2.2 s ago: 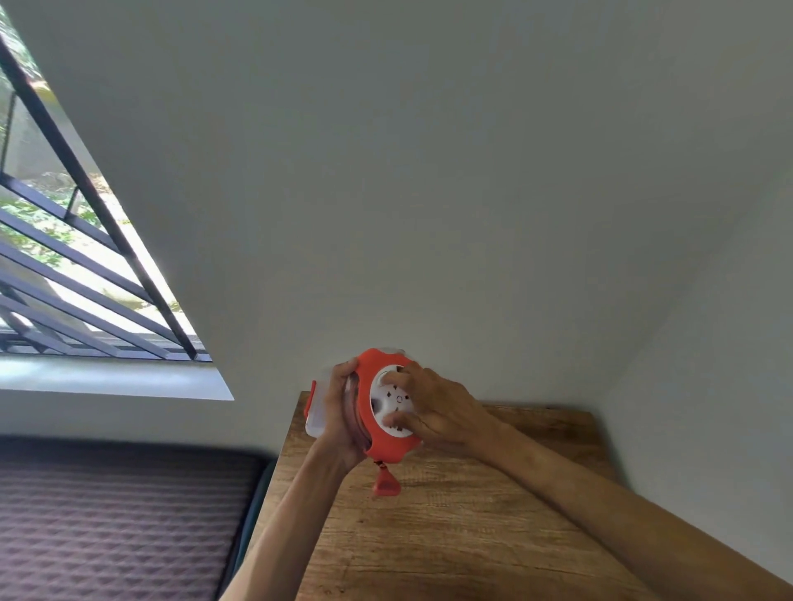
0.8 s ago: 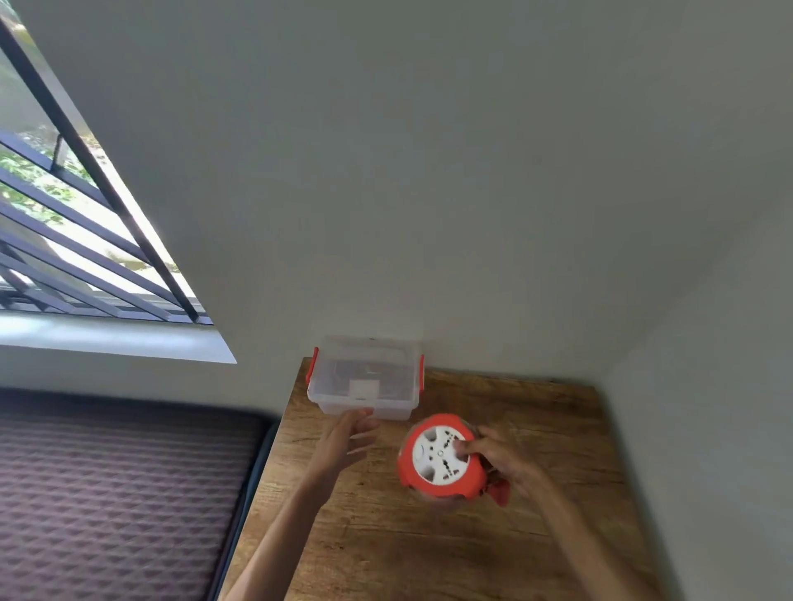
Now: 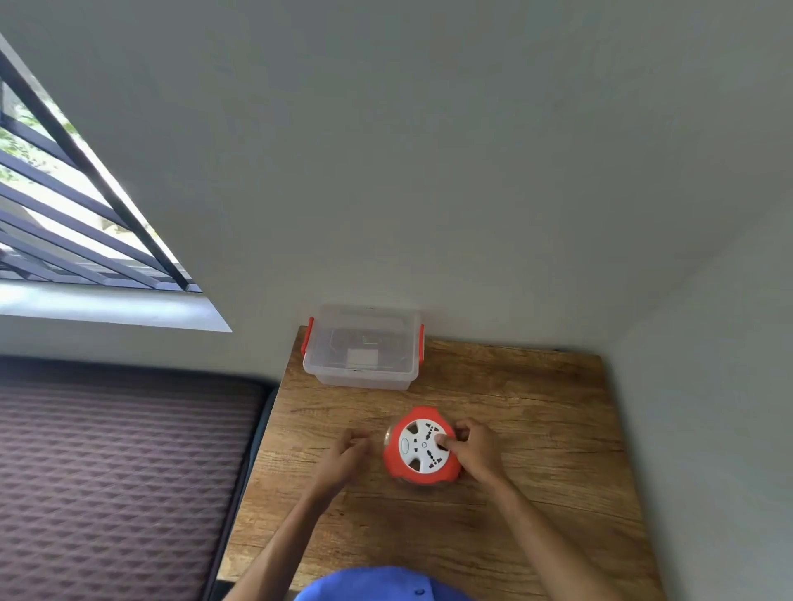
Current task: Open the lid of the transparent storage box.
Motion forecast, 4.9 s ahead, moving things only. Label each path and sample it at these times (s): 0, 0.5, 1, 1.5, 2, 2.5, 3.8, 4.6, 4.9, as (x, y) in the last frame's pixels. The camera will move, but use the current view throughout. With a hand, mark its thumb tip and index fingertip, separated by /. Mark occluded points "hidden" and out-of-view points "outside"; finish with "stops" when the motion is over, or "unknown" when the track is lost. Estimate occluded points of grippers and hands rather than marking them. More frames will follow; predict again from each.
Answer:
left hand: (368, 442)/(373, 439) (324, 402)/(324, 398) (310, 332)/(305, 332) (298, 339)/(307, 355) (304, 361)/(288, 366) (317, 364)/(308, 358) (339, 331)/(309, 345) (346, 343)/(312, 335) (336, 321)/(313, 334)
right hand: (436, 440)/(452, 433) (447, 370)/(457, 375) (417, 327)/(418, 336) (428, 331)/(421, 341) (424, 386)/(450, 378) (425, 365)/(437, 364) (404, 361)/(424, 355) (417, 323)/(416, 336) (422, 325)/(420, 331)

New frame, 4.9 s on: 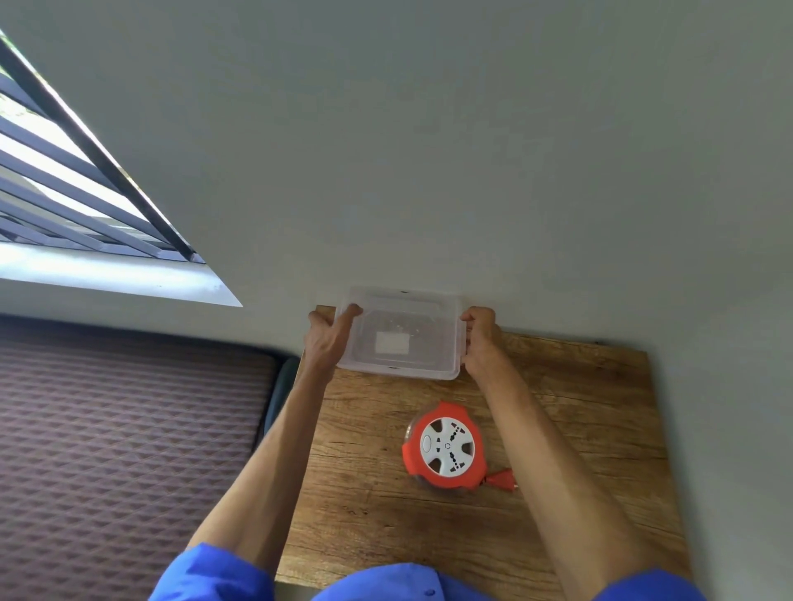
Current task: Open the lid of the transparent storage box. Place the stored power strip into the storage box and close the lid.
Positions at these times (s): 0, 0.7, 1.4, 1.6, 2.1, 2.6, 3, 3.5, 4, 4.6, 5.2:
red and white round power strip reel: (445, 446) (445, 446) (445, 446) (445, 446) (445, 446) (444, 447) (445, 438) (482, 366) (383, 340) (383, 339) (391, 337)
transparent plastic box lid: (401, 332) (399, 331) (391, 346) (388, 373) (359, 452) (326, 476) (329, 476) (362, 465) (370, 461) stops
left hand: (362, 311)/(335, 322) (346, 298)/(356, 325) (329, 345)/(326, 332) (295, 362)/(319, 375) (295, 475)/(296, 459) (261, 506)/(259, 486) (259, 510)/(259, 488) (296, 476)/(297, 467) (307, 458)/(308, 457) stops
right hand: (461, 321)/(457, 327) (467, 325)/(479, 329) (451, 346)/(457, 338) (451, 384)/(456, 370) (447, 488)/(491, 452) (454, 465)/(489, 458) (432, 463)/(460, 450) (492, 380)/(520, 362) (384, 334)/(391, 309) (390, 341)/(413, 303) (417, 379)/(416, 358)

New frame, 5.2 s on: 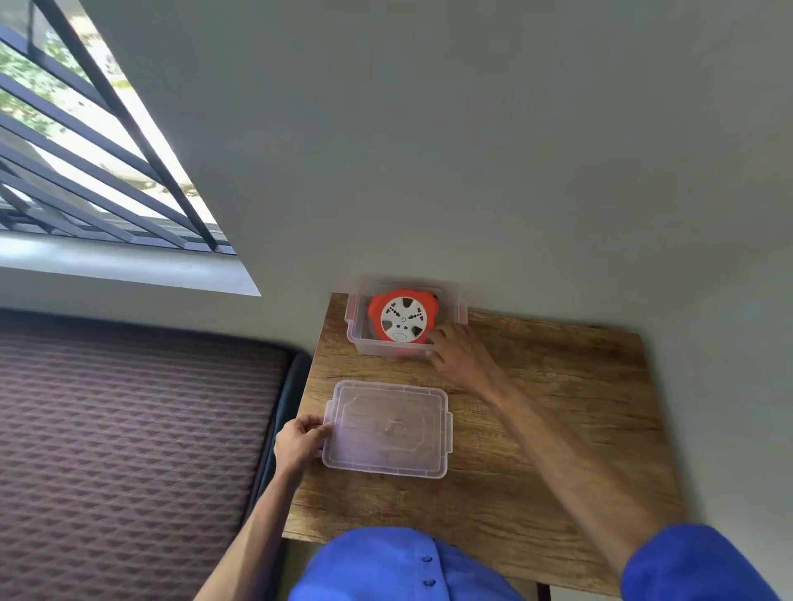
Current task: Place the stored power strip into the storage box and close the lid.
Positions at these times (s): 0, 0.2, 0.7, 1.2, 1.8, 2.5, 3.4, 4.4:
transparent plastic box lid: (388, 429) (388, 426) (387, 400) (396, 345) (402, 313) (408, 311) stops
left hand: (330, 427)/(329, 430) (330, 427)/(330, 430) (325, 412)/(325, 403) (344, 343)/(339, 336) (353, 308)/(347, 312) (363, 305)/(356, 307) (363, 301)/(352, 301) (361, 299)/(347, 305)
right hand: (431, 349)/(429, 332) (440, 359)/(434, 333) (442, 415)/(436, 408) (444, 304)/(442, 300) (453, 294)/(464, 289) (453, 308)/(455, 316) (455, 304)/(469, 309) (463, 300)/(468, 311)

